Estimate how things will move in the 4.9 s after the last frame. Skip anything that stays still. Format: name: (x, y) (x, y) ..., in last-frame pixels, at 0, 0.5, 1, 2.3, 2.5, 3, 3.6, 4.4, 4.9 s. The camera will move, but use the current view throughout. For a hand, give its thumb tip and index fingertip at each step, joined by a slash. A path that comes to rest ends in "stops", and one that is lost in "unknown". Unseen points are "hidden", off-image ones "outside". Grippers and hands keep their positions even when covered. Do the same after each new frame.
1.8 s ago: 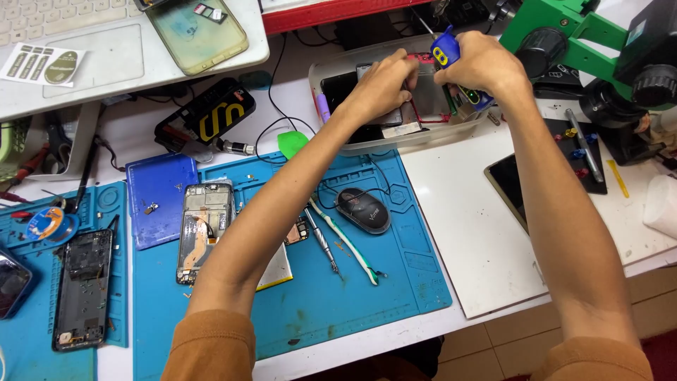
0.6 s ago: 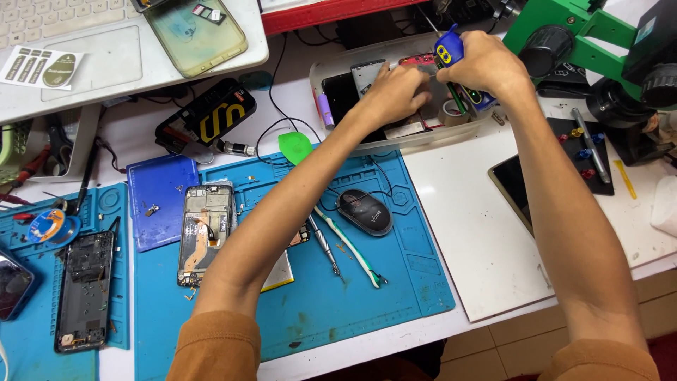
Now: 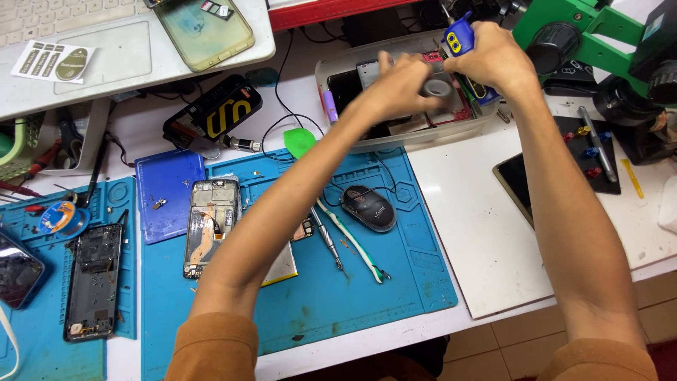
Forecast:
blue rotary glue remover tool: (467, 57) (445, 71) (446, 165) (314, 208) (318, 216) (316, 224) (325, 216) (323, 219) (318, 215)
roll of brown tape: (437, 91) (381, 69) stops
green-handled brush: (471, 97) (436, 104) (425, 197) (368, 202) stops
phone chassis with copper flex cable: (210, 228) (210, 228) (210, 228) (208, 231) (214, 228) (203, 226) (269, 240) (257, 241) (257, 241)
gray phone back cover: hidden hidden (226, 236) (226, 236) (226, 236) (226, 236) (226, 236) (210, 216) (184, 205)
left hand: (446, 103)/(429, 97) (382, 77)/(371, 52) (335, 99)/(338, 88) (211, 185)/(201, 183) (243, 209)/(204, 177) (227, 207)/(197, 176) (299, 239)/(282, 194) (229, 213)/(196, 180) (170, 184)/(181, 164)
right hand: (445, 67)/(461, 50) (420, 87)/(430, 70) (414, 187)/(421, 156) (300, 228)/(294, 193) (306, 234)/(299, 196) (303, 243)/(295, 203) (305, 220)/(303, 200) (306, 236)/(310, 218) (302, 233)/(301, 205)

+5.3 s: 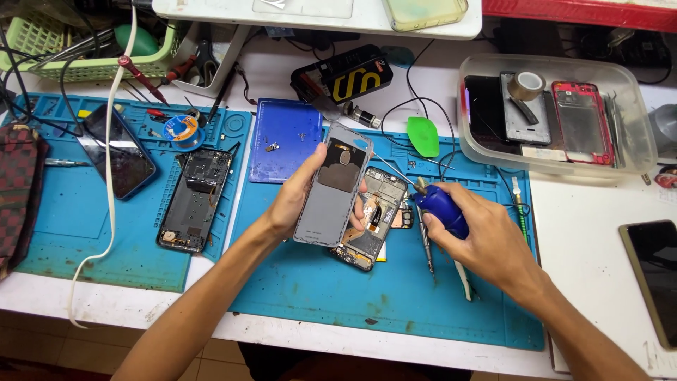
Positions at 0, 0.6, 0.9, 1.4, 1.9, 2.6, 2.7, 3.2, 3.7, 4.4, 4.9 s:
blue rotary glue remover tool: (442, 211) (442, 214) (439, 218) (442, 217) (444, 215) (439, 220) (438, 222) (440, 220) (438, 221) stops
left hand: (317, 152)/(372, 189) (315, 150)/(366, 195) (319, 153)/(364, 195) (314, 150)/(369, 190) (318, 153)/(368, 194) (316, 147)/(372, 189) (317, 147)/(371, 187) (322, 147)/(374, 176) (357, 178)/(367, 170) stops
right hand: (428, 219)/(433, 192) (423, 224)/(435, 193) (421, 228)/(431, 196) (421, 223)/(431, 192) (425, 223)/(435, 194) (422, 228)/(430, 197) (421, 230)/(429, 199) (422, 229)/(432, 196) (419, 231)/(430, 197) stops

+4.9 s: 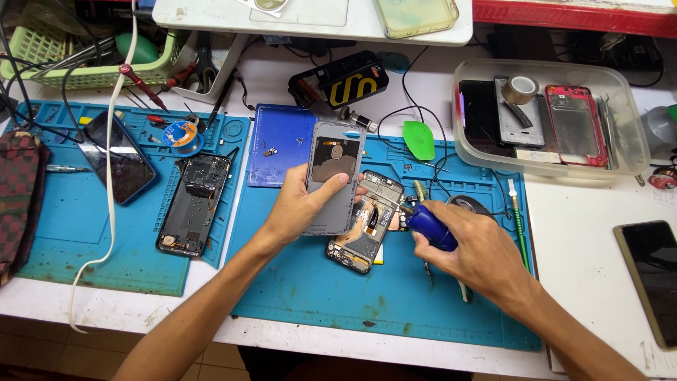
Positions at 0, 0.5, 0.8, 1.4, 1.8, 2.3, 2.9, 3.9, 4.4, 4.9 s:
gray phone back cover: (333, 179) (331, 178) (328, 176) (328, 174) (329, 176) (329, 174) (312, 166) (333, 159) stops
left hand: (353, 175)/(359, 170) (354, 173)/(359, 167) (353, 172)/(358, 163) (355, 170)/(357, 163) (350, 170)/(357, 165) (353, 169)/(356, 165) (324, 152)/(320, 145) (339, 174)/(335, 135) stops

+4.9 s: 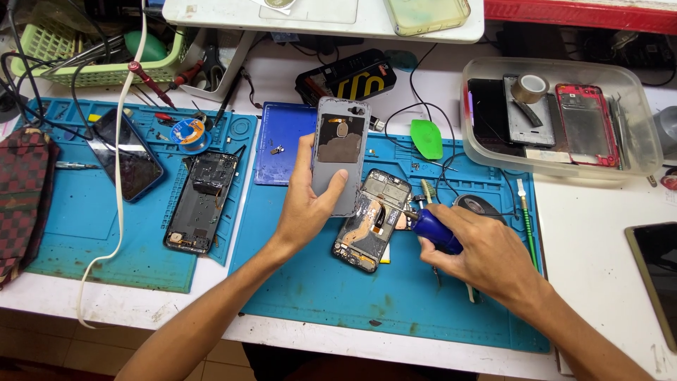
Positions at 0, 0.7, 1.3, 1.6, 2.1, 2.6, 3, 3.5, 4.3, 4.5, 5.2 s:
gray phone back cover: (340, 157) (332, 152) (326, 149) (325, 150) (326, 150) (310, 134) (311, 146) (312, 147) (312, 148) (311, 148) (305, 145)
left hand: (345, 170)/(340, 131) (344, 168)/(333, 127) (342, 165)/(327, 126) (344, 164)/(327, 124) (343, 163)/(327, 126) (342, 165)/(299, 118) (357, 172)/(344, 138) (352, 178)/(340, 134) (352, 177)/(342, 134) (350, 175)/(341, 133) (347, 169)/(342, 125)
right hand: (419, 241)/(425, 208) (416, 244)/(421, 211) (413, 248)/(416, 215) (415, 247)/(417, 216) (414, 246)/(418, 215) (426, 227)/(434, 195) (426, 228)/(435, 197) (423, 230)/(435, 197) (425, 229)/(434, 198) (421, 233)/(432, 201) (420, 235)/(428, 204)

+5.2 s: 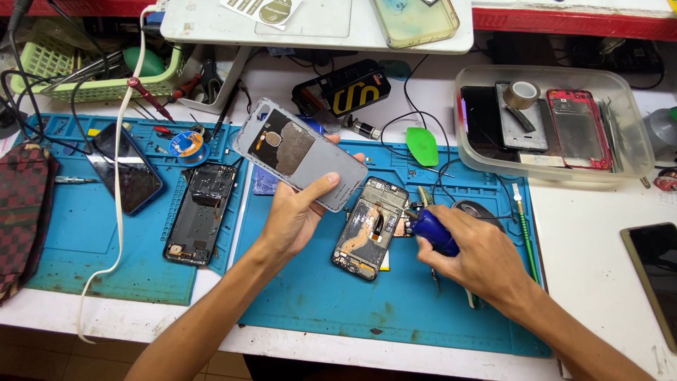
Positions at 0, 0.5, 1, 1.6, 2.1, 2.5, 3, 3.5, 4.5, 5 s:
gray phone back cover: (301, 155) (312, 156) stops
left hand: (343, 177)/(337, 134) (343, 186)/(338, 162) (342, 186)/(338, 165) (337, 185)/(334, 169) (344, 185)/(341, 168) (343, 185)/(339, 168) (343, 184)/(339, 169) (346, 185)/(342, 167) (344, 185)/(339, 167) (341, 185)/(334, 167)

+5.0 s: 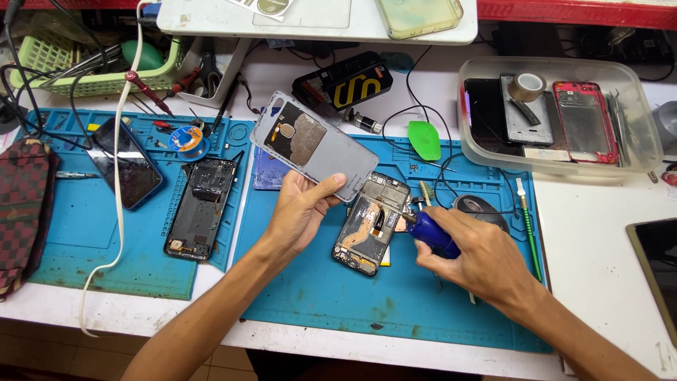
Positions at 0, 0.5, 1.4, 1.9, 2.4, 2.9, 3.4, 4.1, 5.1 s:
blue rotary glue remover tool: (434, 235) (429, 239) (442, 234) (449, 238) (440, 244) (447, 242) (446, 246) (449, 241) (462, 228)
gray phone back cover: (314, 146) (315, 146) (327, 152) (395, 184) (403, 215) (409, 221) (404, 232) (405, 238) (424, 195)
left hand: (341, 180)/(335, 161) (341, 181)/(335, 162) (352, 184)/(347, 160) (382, 223)/(385, 176) (366, 194)/(370, 188) (364, 197)/(367, 193) (361, 187)/(364, 186) (357, 176)/(359, 176) (314, 216)/(319, 206)
right hand: (417, 242)/(421, 211) (409, 249)/(414, 216) (425, 245)/(418, 218) (445, 238)/(418, 210) (424, 248)/(411, 239) (427, 272)/(421, 236) (430, 270)/(415, 236) (436, 267)/(412, 244) (438, 239)/(431, 210)

